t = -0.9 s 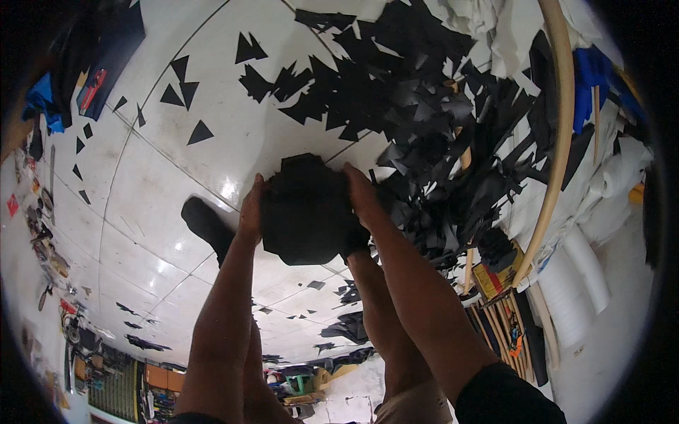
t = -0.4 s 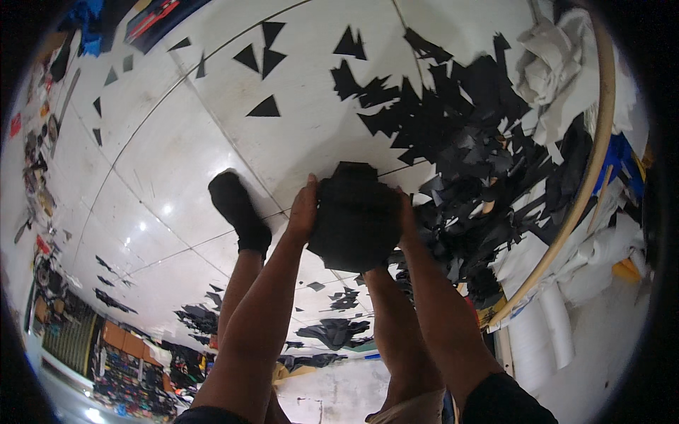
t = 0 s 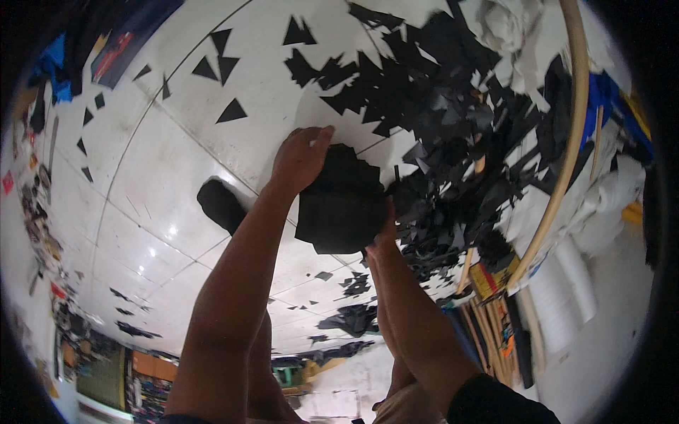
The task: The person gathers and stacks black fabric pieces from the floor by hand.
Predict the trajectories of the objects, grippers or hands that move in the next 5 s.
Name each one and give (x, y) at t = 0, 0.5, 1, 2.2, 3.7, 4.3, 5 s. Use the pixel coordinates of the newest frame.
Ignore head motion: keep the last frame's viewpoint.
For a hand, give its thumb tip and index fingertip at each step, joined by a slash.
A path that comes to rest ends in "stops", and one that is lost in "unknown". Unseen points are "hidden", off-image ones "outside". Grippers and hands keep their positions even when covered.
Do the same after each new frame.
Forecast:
stack of black fabric pieces: (342, 201) (335, 199) (324, 195) (321, 196) outside (140, 413) (159, 395)
left hand: (339, 129)/(329, 134) (362, 145)/(337, 142) (350, 146)/(330, 138) (340, 148)/(328, 147) outside (149, 410)/(138, 404) (170, 396)/(162, 390)
right hand: (397, 197)/(374, 187) (371, 199)/(356, 181) (357, 204)/(349, 186) (367, 196)/(347, 179) unknown

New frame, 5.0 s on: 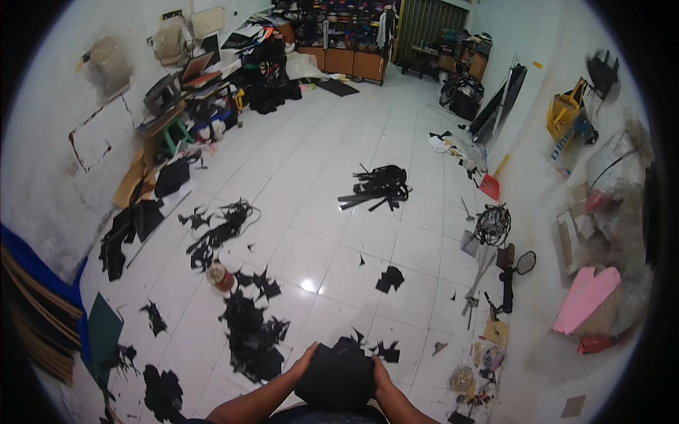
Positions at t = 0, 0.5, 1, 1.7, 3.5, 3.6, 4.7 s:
stack of black fabric pieces: (336, 375) (319, 243) (308, 168) (299, 110) (295, 101) stops
left hand: (315, 343)/(331, 355) (298, 225)/(313, 233) (293, 154)/(305, 161) (288, 102)/(296, 108) (290, 95)/(291, 101) stops
right hand: (374, 354)/(355, 359) (338, 217)/(333, 230) (327, 152)/(316, 158) (312, 101)/(305, 106) (303, 96)/(299, 100) (302, 97)/(299, 101) (306, 99)/(305, 105)

